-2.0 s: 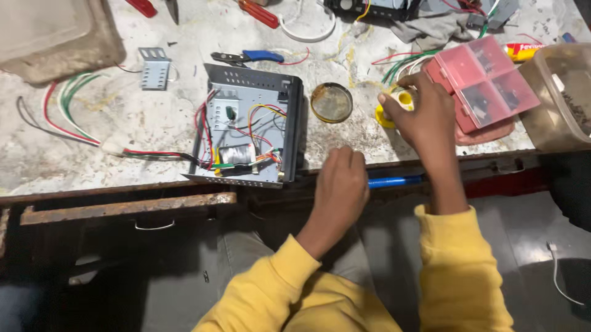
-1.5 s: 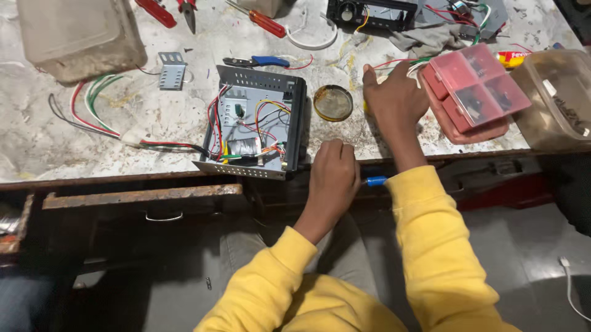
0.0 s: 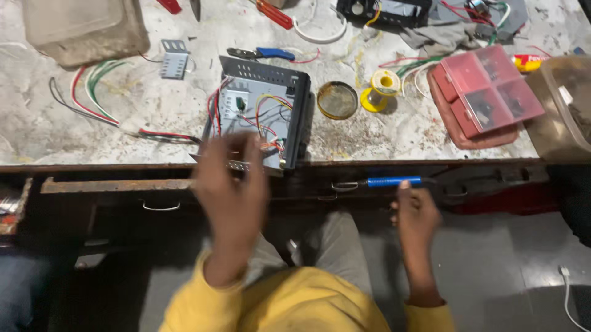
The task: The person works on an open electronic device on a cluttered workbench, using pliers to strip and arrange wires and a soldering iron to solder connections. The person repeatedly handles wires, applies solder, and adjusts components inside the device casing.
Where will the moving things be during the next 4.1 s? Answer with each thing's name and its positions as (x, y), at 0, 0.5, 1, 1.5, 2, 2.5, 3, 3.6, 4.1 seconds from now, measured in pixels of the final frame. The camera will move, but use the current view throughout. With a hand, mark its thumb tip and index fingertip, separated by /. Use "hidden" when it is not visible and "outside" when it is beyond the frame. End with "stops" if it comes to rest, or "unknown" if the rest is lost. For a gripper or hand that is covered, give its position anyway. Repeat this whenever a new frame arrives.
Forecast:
blue soldering iron: (380, 182) (407, 184) (418, 162) (413, 162) (412, 160) (410, 158) (408, 156) (447, 149) (366, 96)
left hand: (255, 144)/(246, 143) (237, 96)/(222, 86) (217, 90)/(209, 85) (212, 92)/(209, 91) (218, 93)/(225, 84) (224, 93)/(217, 92) (212, 94)/(210, 90) (209, 99)/(205, 105) (212, 100)/(209, 100)
right hand: (402, 184)/(402, 192) (418, 176)/(428, 175) (449, 154)/(460, 157) (441, 150)/(454, 151) (438, 149)/(447, 151) (436, 145)/(441, 150) (433, 144)/(442, 147) (481, 135)/(464, 144) (403, 118)/(397, 109)

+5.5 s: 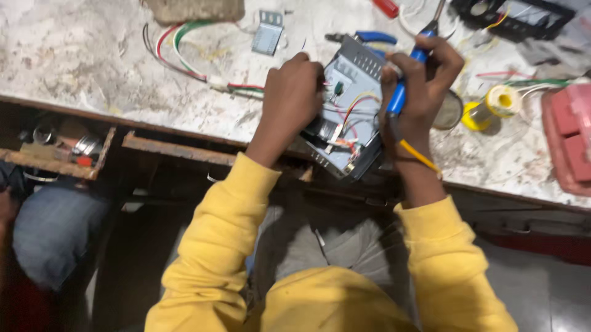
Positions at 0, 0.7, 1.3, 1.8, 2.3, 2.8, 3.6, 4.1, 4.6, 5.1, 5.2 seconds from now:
blue soldering iron: (422, 48) (474, 103) (392, 76) (369, 83) (367, 86) (367, 95) (369, 91) (429, 87) (525, 198) (517, 183) (512, 180)
left hand: (318, 88)/(319, 83) (319, 99)/(314, 93) (314, 99)/(314, 94) (316, 101)/(313, 93) (317, 100)/(315, 93) (319, 97)/(315, 88) (321, 98)/(316, 88) (316, 95)/(315, 90) stops
right hand: (384, 62)/(392, 59) (445, 90)/(440, 90) (421, 51)/(413, 68) (389, 65)/(399, 62) (382, 79)/(383, 80) (381, 89)/(383, 90) (388, 84)/(387, 90) (446, 80)/(443, 90) (545, 196)/(531, 203) (551, 181)/(540, 186) (553, 181)/(547, 187)

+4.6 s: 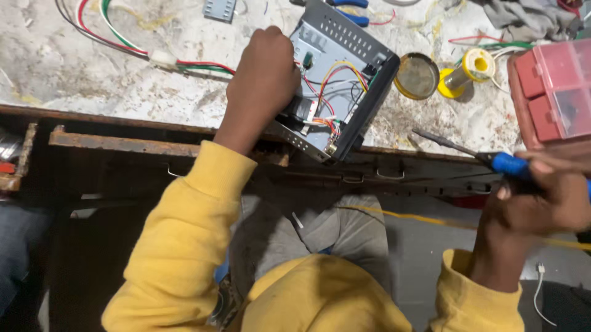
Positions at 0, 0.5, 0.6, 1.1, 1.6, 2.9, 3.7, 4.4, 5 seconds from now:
blue soldering iron: (506, 164) (498, 150) (494, 148) (500, 136) (490, 102) (367, 27) (340, 60) (355, 58) (476, 69)
right hand: (525, 161)/(512, 170) (531, 146)/(521, 152) (535, 145)/(529, 152) (532, 133)/(527, 144) (502, 92)/(506, 91) (391, 9)/(386, 19) (361, 42)/(372, 59) (375, 36)/(385, 57) (464, 75)/(469, 93)

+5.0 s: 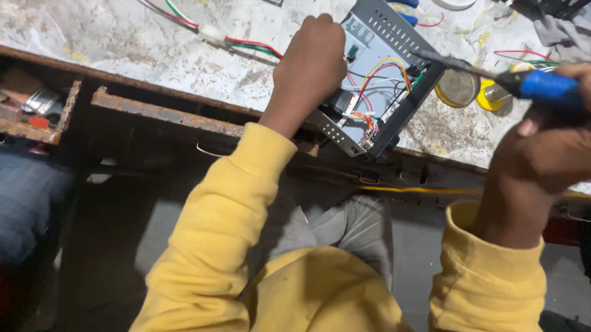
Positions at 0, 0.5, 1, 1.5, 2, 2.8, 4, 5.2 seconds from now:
blue soldering iron: (536, 86) (571, 130) (547, 161) (543, 155) (537, 162) outside (523, 66) (415, 54)
open metal device casing: (375, 78) (375, 78) (375, 78) (375, 78) (369, 97) (375, 110) (379, 99) (379, 99)
multicolored wire harness with white connector: (211, 35) (211, 38) (213, 37) (212, 35) (219, 31) (229, 38) (223, 33) (219, 35)
left hand: (331, 60)/(331, 49) (327, 61)/(330, 52) (328, 60)/(331, 52) (332, 60)/(330, 48) (340, 69)/(336, 62) (357, 72)/(357, 64) (344, 69)/(343, 66) (334, 69)/(338, 64)
right hand: (521, 90)/(523, 109) (564, 137)/(560, 150) (582, 160)/(569, 169) (590, 150)/(590, 158) (576, 158)/(587, 167) (584, 258)/(586, 267) (544, 139)/(537, 152) (442, 39)/(440, 47)

